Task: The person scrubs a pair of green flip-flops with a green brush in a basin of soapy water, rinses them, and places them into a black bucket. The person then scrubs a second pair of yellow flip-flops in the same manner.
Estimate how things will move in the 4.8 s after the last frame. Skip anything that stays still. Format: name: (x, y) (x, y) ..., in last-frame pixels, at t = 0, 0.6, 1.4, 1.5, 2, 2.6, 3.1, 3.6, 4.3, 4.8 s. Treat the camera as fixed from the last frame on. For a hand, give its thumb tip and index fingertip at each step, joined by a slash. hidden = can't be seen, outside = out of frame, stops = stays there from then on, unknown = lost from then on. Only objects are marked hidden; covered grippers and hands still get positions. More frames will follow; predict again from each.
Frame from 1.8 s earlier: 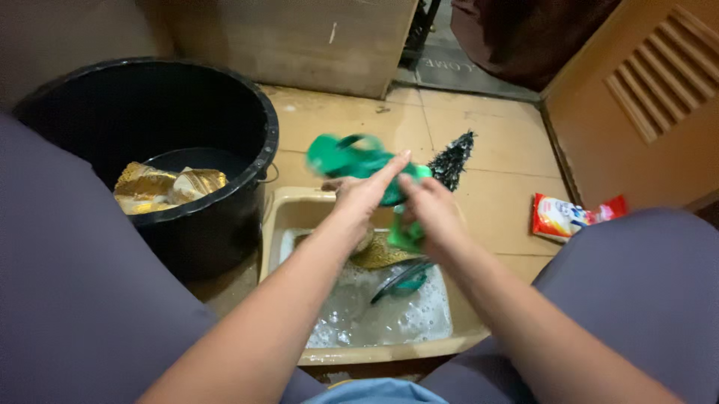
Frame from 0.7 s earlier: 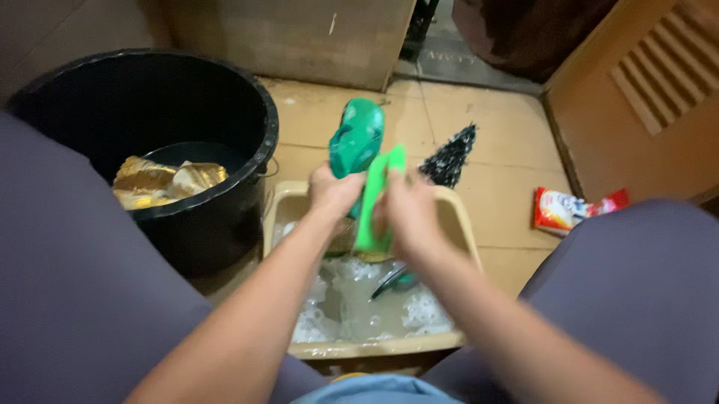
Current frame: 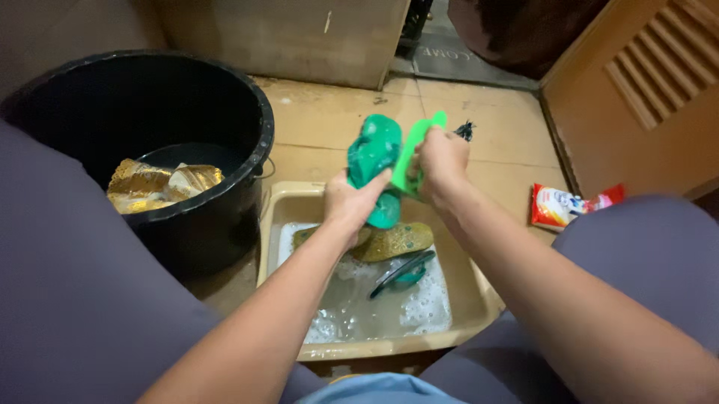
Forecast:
green flip-flop: (376, 164) (362, 159) (378, 161) (375, 163) (378, 164) (351, 146) (372, 154) (388, 161) (380, 164) (378, 141)
green scrub brush: (417, 155) (401, 170) (421, 135) (419, 129) (412, 164) (381, 205) (396, 178) (417, 173) (444, 159) (422, 207)
left hand: (386, 175)/(373, 173) (368, 159)/(366, 161) (382, 151)/(375, 173) (377, 149)/(375, 168) (384, 157)/(383, 173) (354, 135)/(354, 156) (381, 149)/(380, 163) (388, 157)/(386, 179) (380, 156)/(376, 175) (321, 105)/(355, 122)
right hand: (429, 132)/(420, 142) (417, 148)/(406, 158) (441, 104)/(429, 117) (439, 103)/(426, 114) (438, 143)/(427, 147) (397, 164)/(388, 172) (423, 147)/(411, 150) (443, 149)/(432, 149) (471, 133)/(455, 139) (424, 164)/(416, 180)

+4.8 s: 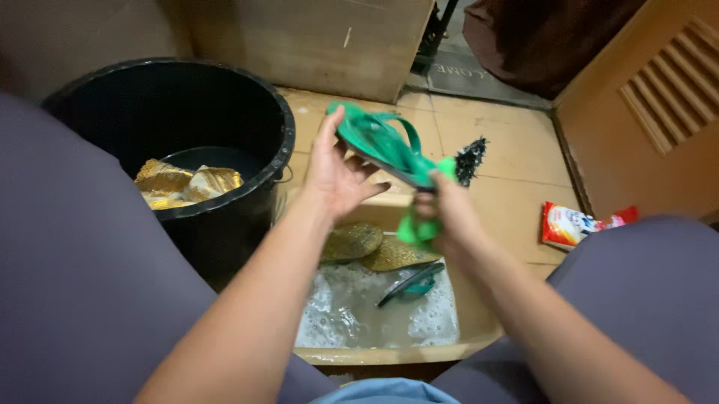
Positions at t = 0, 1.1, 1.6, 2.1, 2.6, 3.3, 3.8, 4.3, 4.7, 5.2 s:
green flip-flop: (384, 146) (343, 142) (342, 132) (348, 137) (363, 139) (392, 155) (383, 159) (399, 210) (405, 223) (393, 230)
green scrub brush: (426, 211) (378, 211) (385, 216) (406, 208) (414, 203) (409, 256) (440, 213) (436, 168) (454, 159) (433, 175)
left hand: (331, 110)/(362, 127) (306, 107)/(370, 130) (301, 103)/(365, 129) (301, 104)/(369, 126) (321, 112)/(386, 138) (356, 117)/(368, 138) (380, 153)/(362, 142) (403, 196)/(401, 188) (403, 212)/(405, 197) (403, 214)/(409, 198)
right hand: (428, 169)/(420, 184) (354, 231)/(367, 190) (361, 230)/(369, 197) (379, 225)/(391, 197) (392, 214)/(404, 191) (397, 199)/(418, 187) (446, 177)/(434, 195) (448, 141)/(444, 158) (474, 136)/(466, 142) (458, 152)/(450, 155)

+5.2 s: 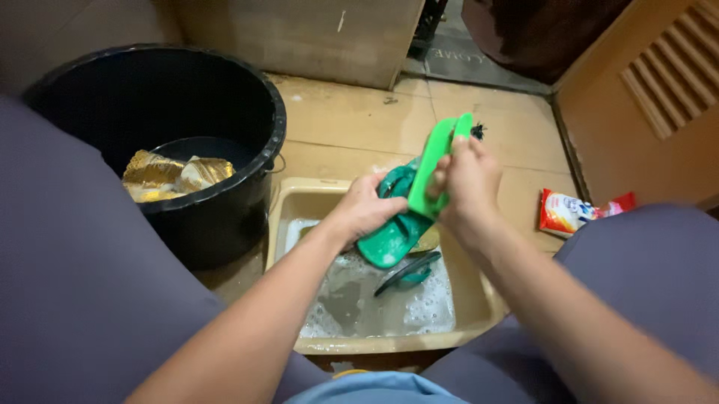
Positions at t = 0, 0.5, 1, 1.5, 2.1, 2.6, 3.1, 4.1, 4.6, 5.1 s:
green flip-flop: (398, 222) (405, 191) (387, 200) (358, 196) (353, 215) (392, 202) (389, 210) (398, 187) (395, 171) (349, 130)
green scrub brush: (437, 165) (462, 188) (428, 191) (407, 169) (379, 191) (466, 177) (445, 182) (468, 144) (455, 103) (421, 178)
left hand: (407, 206)/(413, 189) (420, 193)/(412, 181) (389, 169)/(368, 177) (366, 181)/(365, 193) (360, 184)/(370, 198) (387, 207)/(397, 209) (387, 174)/(393, 178) (399, 194)/(386, 155) (392, 153)/(383, 114) (341, 99)/(333, 79)
right hand: (463, 140)/(455, 144) (476, 142)/(464, 168) (434, 152)/(433, 177) (382, 183)/(381, 175) (361, 196)/(393, 201) (442, 138)/(446, 168) (432, 149)/(425, 172) (483, 103)/(468, 140) (480, 50)/(446, 87) (404, 155)/(406, 145)

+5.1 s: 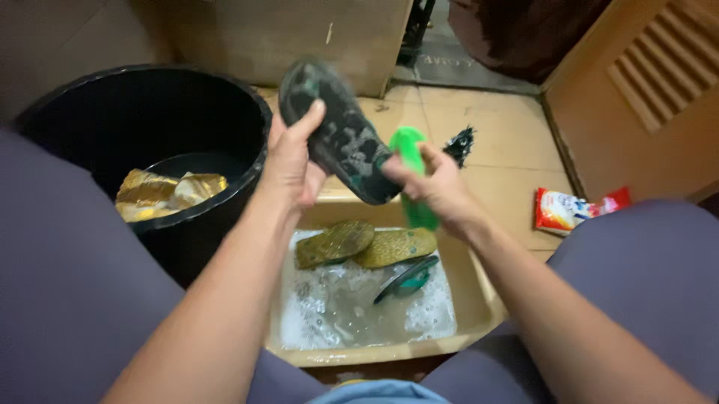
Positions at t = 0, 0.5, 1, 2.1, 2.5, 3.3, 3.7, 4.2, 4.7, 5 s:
green flip-flop: (340, 132) (334, 164) (342, 162) (389, 168) (366, 154) (368, 158) (372, 189) (370, 196) (362, 184) (381, 211)
green scrub brush: (413, 177) (410, 134) (405, 129) (457, 191) (417, 224) (440, 176) (397, 195) (392, 201) (384, 221) (430, 189)
left hand: (331, 103)/(323, 84) (344, 132)/(285, 169) (324, 132)/(354, 138) (368, 132)/(408, 173) (334, 109)/(348, 132) (365, 159)/(355, 159) (377, 178)/(373, 175) (376, 184)/(373, 191) (366, 181)/(362, 182) (397, 202)/(379, 193)
right hand: (395, 155)/(399, 146) (393, 94)/(390, 105) (400, 122)/(399, 144) (443, 124)/(434, 137) (413, 150)/(411, 157) (444, 126)/(441, 119) (430, 145)/(420, 142) (427, 152)/(417, 147) (410, 174)/(399, 169) (457, 136)/(452, 144)

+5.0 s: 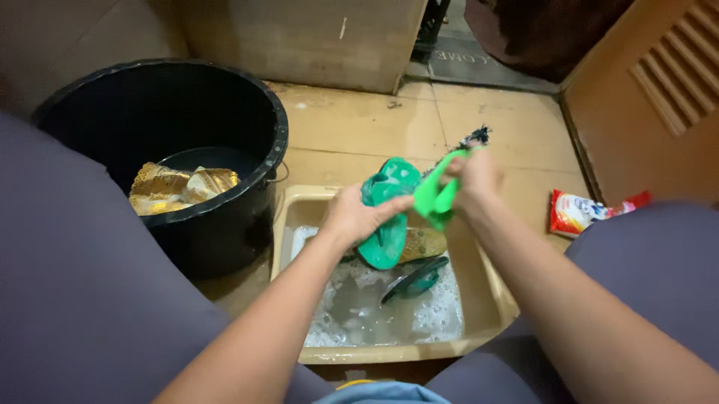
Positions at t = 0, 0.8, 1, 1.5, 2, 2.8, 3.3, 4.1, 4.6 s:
green flip-flop: (389, 213) (364, 174) (254, 58) (231, 152) stops
green flip-flop: (416, 279) (416, 279) (416, 279) (416, 279) (360, 249) (329, 204) (343, 165) (301, 229) (303, 191)
green scrub brush: (439, 191) (431, 194) (431, 254) (434, 253) (418, 268) (417, 295) (388, 254) (373, 297) (360, 224)
left hand: (405, 205)/(387, 194) (366, 201)/(348, 152) (288, 108)/(223, 63) (333, 173)/(325, 155) (337, 275)/(336, 271) (339, 274)/(330, 266) (321, 183)/(319, 186) (300, 203)/(319, 221) (286, 188)/(329, 195)
right hand: (469, 137)/(463, 145) (449, 152)/(445, 160) (421, 225)/(433, 210) (416, 273)/(410, 244) (398, 283)/(379, 275) (391, 298)/(397, 295) (373, 203)/(360, 225) (373, 288)/(371, 295) (348, 242)/(368, 218)

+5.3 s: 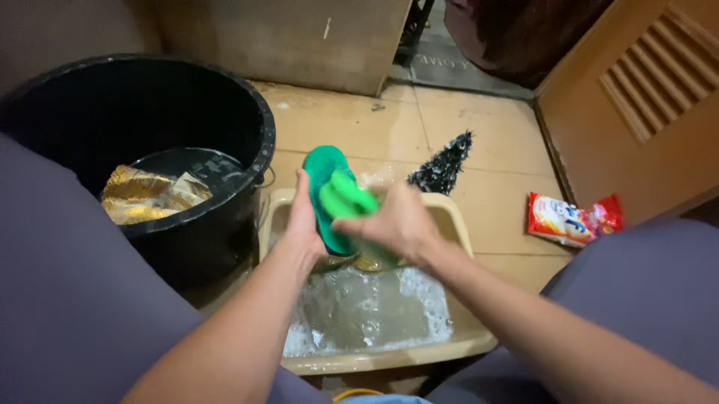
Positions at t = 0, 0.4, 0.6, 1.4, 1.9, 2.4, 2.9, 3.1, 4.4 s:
green flip-flop: (329, 193) (328, 164) (323, 174) (318, 171) (388, 213) (366, 213) (368, 223) (389, 222) (389, 218)
green scrub brush: (354, 211) (345, 204) (363, 237) (353, 226) (418, 220) (412, 180) (404, 196) (443, 156) (435, 167)
left hand: (298, 171)/(347, 174) (289, 155)/(339, 157) (287, 151)/(337, 153) (279, 151)/(328, 150) (388, 173)/(380, 186) (373, 204)/(362, 190) (384, 211)/(381, 194) (386, 214)/(382, 193) (393, 204)/(391, 191)
right hand: (341, 223)/(360, 202) (339, 221)/(359, 196) (349, 258)/(363, 219) (345, 249)/(361, 217) (415, 160)/(392, 173) (431, 161)/(429, 165) (420, 181)/(417, 185) (455, 133)/(449, 139) (447, 145)/(446, 151)

